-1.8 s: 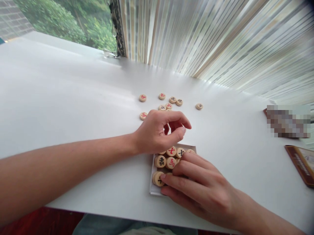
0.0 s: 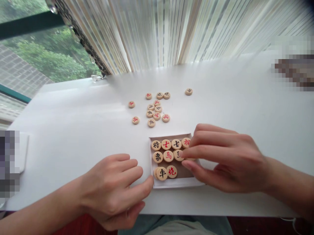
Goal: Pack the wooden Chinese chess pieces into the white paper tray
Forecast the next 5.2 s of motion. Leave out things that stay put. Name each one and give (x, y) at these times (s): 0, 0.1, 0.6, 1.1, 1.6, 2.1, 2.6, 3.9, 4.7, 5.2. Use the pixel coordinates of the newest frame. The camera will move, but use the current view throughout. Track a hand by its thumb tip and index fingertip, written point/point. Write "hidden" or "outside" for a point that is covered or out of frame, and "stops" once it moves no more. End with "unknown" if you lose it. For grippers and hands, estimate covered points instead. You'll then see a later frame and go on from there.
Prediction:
wooden chess piece with red cannon character: (149, 97) (149, 97) (149, 97) (149, 97) (149, 97) (149, 97) (149, 97) (149, 97) (155, 83) (169, 99)
left hand: (139, 197)/(153, 184) (141, 194)/(154, 182) (145, 191)/(155, 179) (146, 192)/(155, 179) (138, 191)/(151, 178) (139, 109)/(138, 122) (130, 109)/(135, 115) (131, 103)/(136, 102) (131, 104)/(135, 101) (148, 102)/(150, 102)
right hand: (183, 163)/(184, 167) (181, 180)/(179, 180) (176, 189)/(179, 189) (171, 193)/(178, 190) (177, 191)/(183, 191) (193, 133)/(195, 145) (193, 115)/(189, 123) (155, 95)/(155, 93) (147, 86)/(154, 86) (165, 100)/(166, 96)

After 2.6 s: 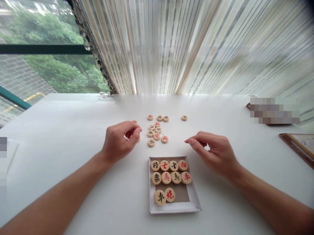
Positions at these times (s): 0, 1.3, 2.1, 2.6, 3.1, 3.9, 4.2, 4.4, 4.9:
wooden chess piece with red cannon character: (150, 117) (150, 117) (160, 110) (170, 124) (171, 127) (170, 128) (170, 128) (170, 128) (171, 130)
left hand: (137, 129)/(139, 134) (136, 123)/(141, 122) (136, 123)/(139, 121) (153, 124)/(154, 124) (173, 126)/(171, 125) (172, 131)/(172, 126) (173, 132)/(173, 124) (174, 134)/(172, 124) (174, 135)/(173, 127)
right hand: (190, 140)/(187, 147) (158, 118)/(157, 115) (153, 111)/(158, 111) (168, 126)/(168, 121) (170, 129)/(170, 124) (169, 130)/(170, 127) (171, 128)/(170, 125) (171, 127)/(169, 126) (169, 134)/(168, 131)

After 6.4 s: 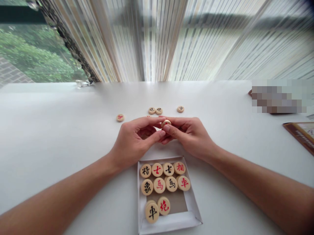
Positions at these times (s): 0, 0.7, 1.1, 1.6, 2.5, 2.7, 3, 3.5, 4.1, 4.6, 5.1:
wooden chess piece with red cannon character: (166, 125) (161, 121) (162, 124) (162, 125) (162, 127) (165, 131) (164, 133) (164, 131) (164, 133) (163, 129) (163, 130)
left hand: (167, 134)/(167, 120) (164, 129)/(161, 119) (165, 130)/(162, 120) (166, 129)/(165, 121) (168, 134)/(166, 122) (169, 137)/(167, 128) (169, 136)/(167, 130) (170, 137)/(165, 127) (169, 138)/(167, 129) (166, 135)/(164, 126) (161, 134)/(163, 131)
right hand: (160, 129)/(153, 122) (164, 130)/(160, 116) (161, 132)/(159, 119) (163, 131)/(160, 120) (158, 135)/(162, 123) (157, 140)/(163, 132) (158, 134)/(164, 135) (158, 140)/(162, 134) (160, 136)/(164, 137) (163, 130)/(161, 131) (158, 139)/(159, 128)

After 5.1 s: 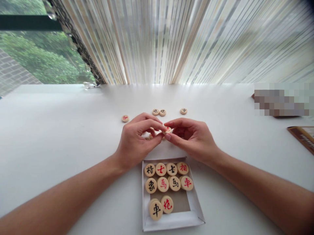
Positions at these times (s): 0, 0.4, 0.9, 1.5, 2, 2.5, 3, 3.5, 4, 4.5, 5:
wooden chess piece with red cannon character: (167, 131) (169, 132) (186, 130) (174, 206) (169, 208) stops
left hand: (165, 134)/(168, 132) (164, 135)/(169, 134) (159, 132)/(166, 130) (156, 131)/(165, 130) (157, 131)/(166, 130) (157, 132)/(166, 130) (157, 132)/(166, 131) (157, 132)/(166, 131) (157, 133)/(166, 131) (157, 132)/(166, 131) (155, 130)/(163, 128)
right hand: (162, 140)/(163, 129) (162, 140)/(163, 131) (180, 140)/(178, 130) (180, 209)/(170, 213) (173, 211)/(164, 214) (174, 215)/(166, 215) (173, 215)/(164, 212) (165, 217)/(158, 216) (171, 214)/(166, 214) (175, 207)/(171, 205) (190, 142)/(195, 150)

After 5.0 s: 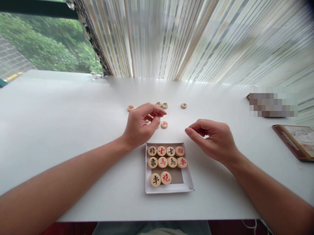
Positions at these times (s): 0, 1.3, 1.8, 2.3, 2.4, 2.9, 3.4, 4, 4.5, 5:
wooden chess piece with black cannon character: (165, 105) (165, 105) (164, 105) (165, 108) (166, 108) (161, 117) (159, 118) (159, 120) (159, 118) (160, 117)
left hand: (159, 118)/(166, 116) (137, 108)/(141, 107) (142, 111)/(147, 110) (143, 111)/(148, 111) (144, 112)/(149, 111) (158, 121)/(159, 118) (159, 121)/(160, 122) (160, 124)/(162, 120) (161, 120)/(162, 118) (163, 125)/(160, 114)
right hand: (187, 129)/(191, 137) (175, 105)/(171, 104) (164, 108)/(164, 102) (163, 110)/(164, 109) (163, 112)/(165, 109) (157, 126)/(157, 113) (159, 123)/(158, 115) (159, 125)/(160, 117) (161, 119)/(158, 113) (162, 116)/(159, 112)

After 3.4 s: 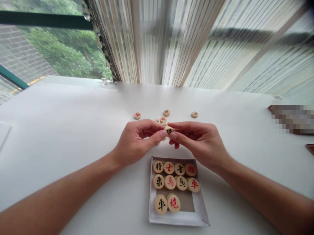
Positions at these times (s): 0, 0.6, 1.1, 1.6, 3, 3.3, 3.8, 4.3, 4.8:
wooden chess piece with black cannon character: (169, 131) (169, 133) (170, 132) (171, 130) (173, 137) (175, 138) (173, 135) (173, 133) (171, 131)
left hand: (169, 133)/(170, 134) (170, 136)/(172, 133) (171, 133)/(172, 130) (174, 139)/(170, 125) (172, 144)/(177, 135) (172, 144)/(176, 135) (169, 141)/(175, 130) (169, 140)/(173, 127) (169, 139)/(169, 127)
right hand: (168, 136)/(168, 126) (169, 138)/(170, 129) (171, 133)/(168, 124) (173, 129)/(170, 123) (168, 140)/(168, 137) (169, 145)/(170, 138) (171, 149)/(167, 127) (172, 147)/(168, 126) (171, 146)/(172, 127)

